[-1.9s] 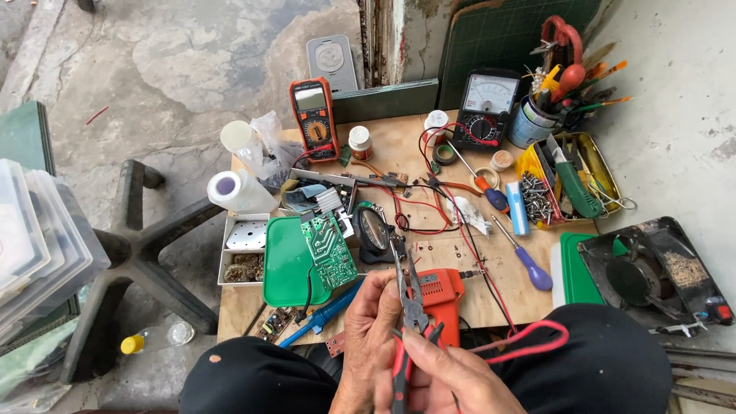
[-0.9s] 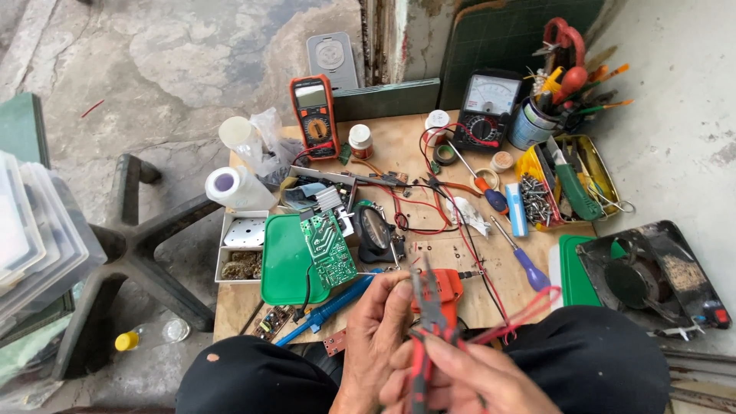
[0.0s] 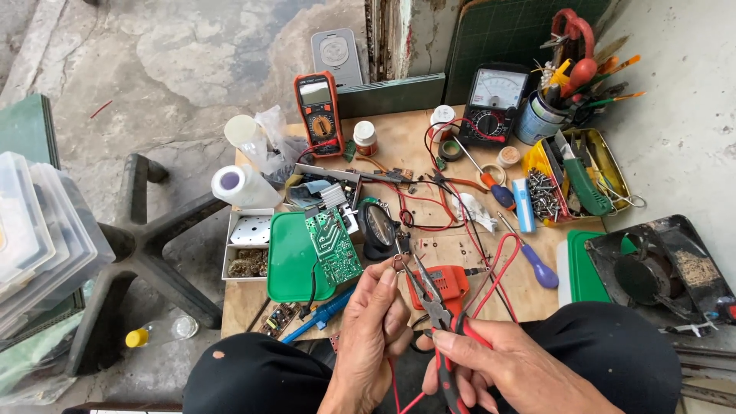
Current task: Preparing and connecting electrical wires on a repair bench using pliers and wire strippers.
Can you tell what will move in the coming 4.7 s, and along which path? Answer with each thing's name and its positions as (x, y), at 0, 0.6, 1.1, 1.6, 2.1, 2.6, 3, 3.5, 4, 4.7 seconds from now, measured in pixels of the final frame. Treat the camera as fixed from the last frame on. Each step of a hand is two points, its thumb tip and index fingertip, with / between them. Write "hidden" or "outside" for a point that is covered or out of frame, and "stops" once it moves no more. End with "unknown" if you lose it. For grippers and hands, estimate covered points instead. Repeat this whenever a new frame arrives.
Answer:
needle-nose pliers with red and black handles: (444, 320) (450, 319) (458, 319) (466, 321) (471, 330) (480, 346) (484, 346) (476, 334) (474, 325) (500, 321)
red wire with stripped copper ends: (488, 292) (468, 295) (462, 294) (450, 308) (429, 305) (435, 276) (442, 276) (440, 377) (503, 321) (436, 255)
left hand: (391, 272)/(403, 265) (397, 275)/(407, 269) (401, 275)/(412, 267) (407, 281)/(422, 265) (409, 281)/(438, 272) (418, 296)/(445, 290) (424, 298)/(450, 291) (407, 273)/(432, 259) (408, 274)/(435, 271) (462, 298)/(478, 298)
right hand: (437, 333)/(428, 381) (441, 336)/(451, 376) (450, 333)/(457, 365) (450, 333)/(475, 380) (455, 346)/(480, 390) (470, 368)/(484, 400) (472, 367)/(489, 403) (474, 351)/(458, 385) (471, 338)/(443, 358) (490, 336)/(481, 350)

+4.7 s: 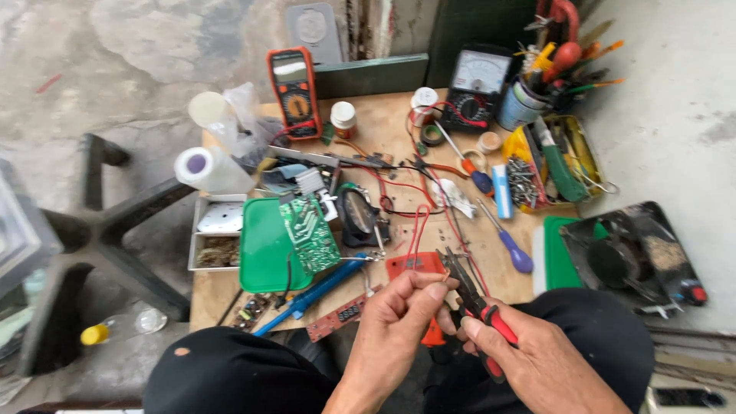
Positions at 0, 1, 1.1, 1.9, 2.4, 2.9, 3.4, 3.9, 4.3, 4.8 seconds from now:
needle-nose pliers with red and black handles: (477, 307) (544, 331) (547, 330) (550, 341) (558, 339) (579, 365) (582, 363) (580, 362) (577, 355) (566, 345)
red wire with stripped copper ends: (414, 241) (426, 232) (431, 231) (443, 242) (448, 238) (474, 215) (474, 213) (471, 217) (463, 227) (437, 245)
left hand: (440, 286)/(456, 285) (513, 297)/(506, 291) (514, 297)/(512, 293) (501, 292)/(502, 284) (511, 297)/(516, 293) (553, 332)/(560, 326) (546, 337)/(550, 337) (544, 340)/(545, 335) (533, 329)/(538, 325) (536, 334)/(528, 318)
right hand: (467, 322)/(458, 336) (524, 340)/(518, 316) (532, 340)/(524, 305) (534, 354)/(517, 322) (537, 354)/(525, 314) (547, 354)/(547, 316) (554, 355)/(554, 306) (547, 353)/(549, 305) (549, 345)/(552, 301) (549, 333)/(557, 303)

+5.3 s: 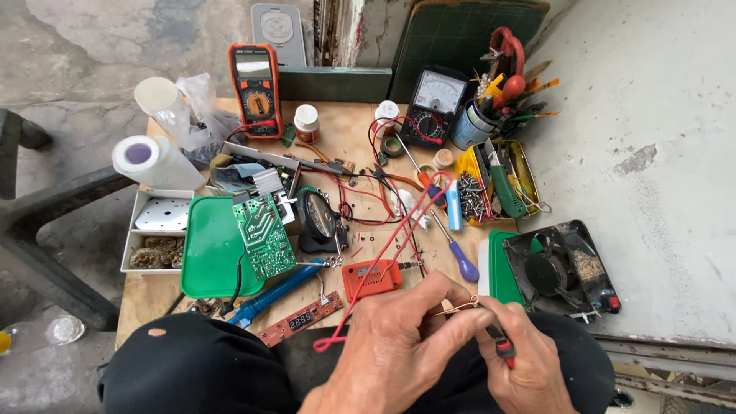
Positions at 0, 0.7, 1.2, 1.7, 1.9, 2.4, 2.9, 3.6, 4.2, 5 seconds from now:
needle-nose pliers with red and black handles: (499, 338) (472, 305) (457, 282) (494, 274) (511, 261) (556, 263) (452, 305) (455, 311) (462, 316) (465, 347)
red wire with stripped copper ends: (382, 251) (401, 242) (408, 264) (400, 247) (419, 331) (427, 364) (423, 395) (416, 396) (343, 411) (323, 412)
left hand: (483, 319)/(468, 310) (448, 279)/(435, 291) (426, 261)/(416, 279) (398, 254)/(411, 256) (395, 247)/(409, 253) (394, 260)/(407, 273) (398, 284)/(405, 309) (397, 286)/(411, 305) (412, 300)/(420, 284) (419, 327)/(435, 308)
right hand: (478, 332)/(483, 298) (471, 315)/(474, 282) (485, 296)/(470, 267) (491, 299)/(483, 266) (498, 274)/(482, 304) (531, 260)/(534, 308) (444, 327)/(429, 314) (444, 331)/(430, 309) (449, 337)/(433, 309) (457, 370)/(428, 363)

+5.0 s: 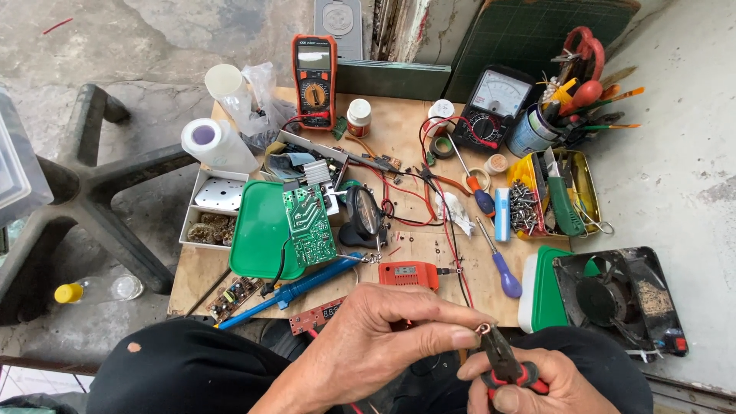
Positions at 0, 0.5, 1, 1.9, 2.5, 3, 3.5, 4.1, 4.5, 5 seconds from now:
needle-nose pliers with red and black handles: (505, 366) (502, 378) (504, 382) (508, 347) (503, 345) (504, 334) (499, 337) (500, 345) stops
red wire with stripped copper ends: (354, 406) (351, 402) (352, 402) (303, 337) (419, 394) (416, 395) (385, 397) (459, 307) stops
left hand: (466, 340)/(483, 322) (457, 347)/(476, 341) (459, 343)/(473, 336) (463, 322)/(478, 305) (448, 312)/(466, 303) (442, 307)/(462, 295) (442, 305)/(456, 309) (445, 311)/(456, 319) (442, 310)/(452, 323) (441, 310)/(448, 327)
right hand: (495, 388)/(462, 374) (485, 401)/(456, 385) (480, 395)/(466, 391) (479, 358)/(472, 328) (479, 363)/(469, 356) (479, 350)/(465, 317) (478, 358)/(463, 326) (481, 363)/(462, 337) (477, 367)/(458, 341) (479, 370)/(456, 346)

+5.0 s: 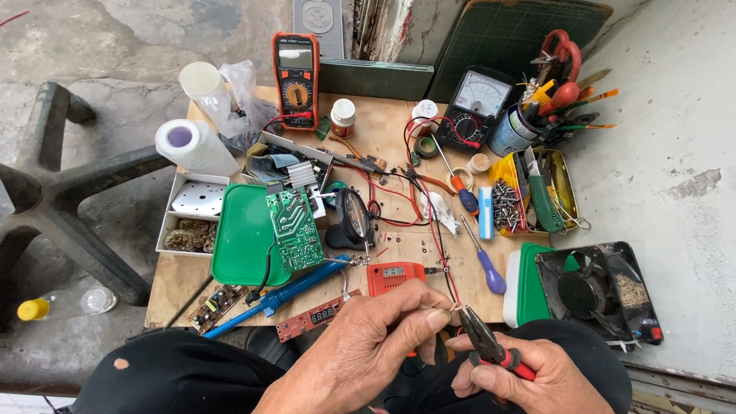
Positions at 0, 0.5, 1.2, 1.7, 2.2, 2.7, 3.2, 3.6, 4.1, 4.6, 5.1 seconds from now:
needle-nose pliers with red and black handles: (490, 346) (490, 349) (488, 359) (487, 358) (499, 352) (476, 325) (471, 312) (452, 317) (448, 314) (456, 315) (454, 310)
red wire with stripped copper ends: (453, 309) (453, 311) (456, 320) (302, 351) (303, 352) (446, 389) outside (428, 403) (414, 400) (406, 377) (409, 379)
left hand: (441, 314)/(447, 330) (443, 317)/(444, 338) (443, 326)/(457, 325) (446, 322)/(463, 321) (456, 336)/(468, 333) (430, 315)/(437, 314) (415, 294)/(423, 298) (411, 297)/(416, 294) (404, 295)/(404, 293) (403, 300)/(407, 297) (404, 297)/(404, 307)
right hand: (474, 369)/(449, 346) (477, 372)/(451, 349) (469, 382)/(454, 378) (458, 361)/(454, 351) (464, 356)/(468, 346) (453, 334)/(445, 323) (457, 327)/(451, 342) (442, 333)/(424, 299) (439, 333)/(436, 301) (442, 332)/(448, 302) (446, 329)/(449, 300)

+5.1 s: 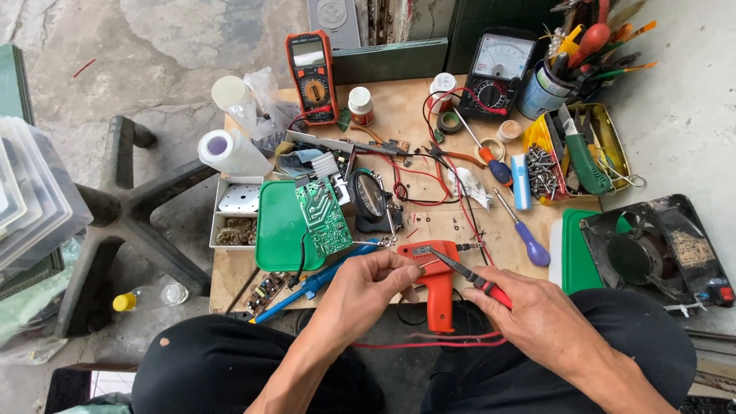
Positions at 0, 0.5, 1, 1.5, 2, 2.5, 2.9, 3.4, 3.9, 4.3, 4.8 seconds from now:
needle-nose pliers with red and black handles: (478, 281) (482, 284) (502, 262) (518, 299) (533, 227) (527, 230) (449, 279) (451, 275) (453, 278) (452, 277) (466, 287)
red wire with stripped copper ends: (428, 345) (428, 342) (439, 243) (411, 218) (447, 288) (403, 303) (431, 322) (430, 322) (430, 323) (428, 326) (436, 330)
left hand: (418, 268)/(421, 278) (422, 268)/(415, 284) (419, 265)/(420, 277) (428, 260)/(432, 250) (408, 247)/(416, 249) (361, 231)/(373, 239) (387, 240)/(398, 250) (385, 241)/(393, 256) (388, 243)/(395, 257) (386, 244)/(401, 255) (391, 254)/(403, 265)
right hand: (469, 300)/(474, 271) (468, 300)/(473, 273) (487, 279)/(487, 258) (496, 305)/(491, 284) (515, 247)/(513, 219) (502, 229)/(489, 218) (436, 290)/(430, 252) (439, 291)/(438, 252) (439, 294)/(435, 260) (436, 293)/(431, 258) (445, 303)/(444, 296)

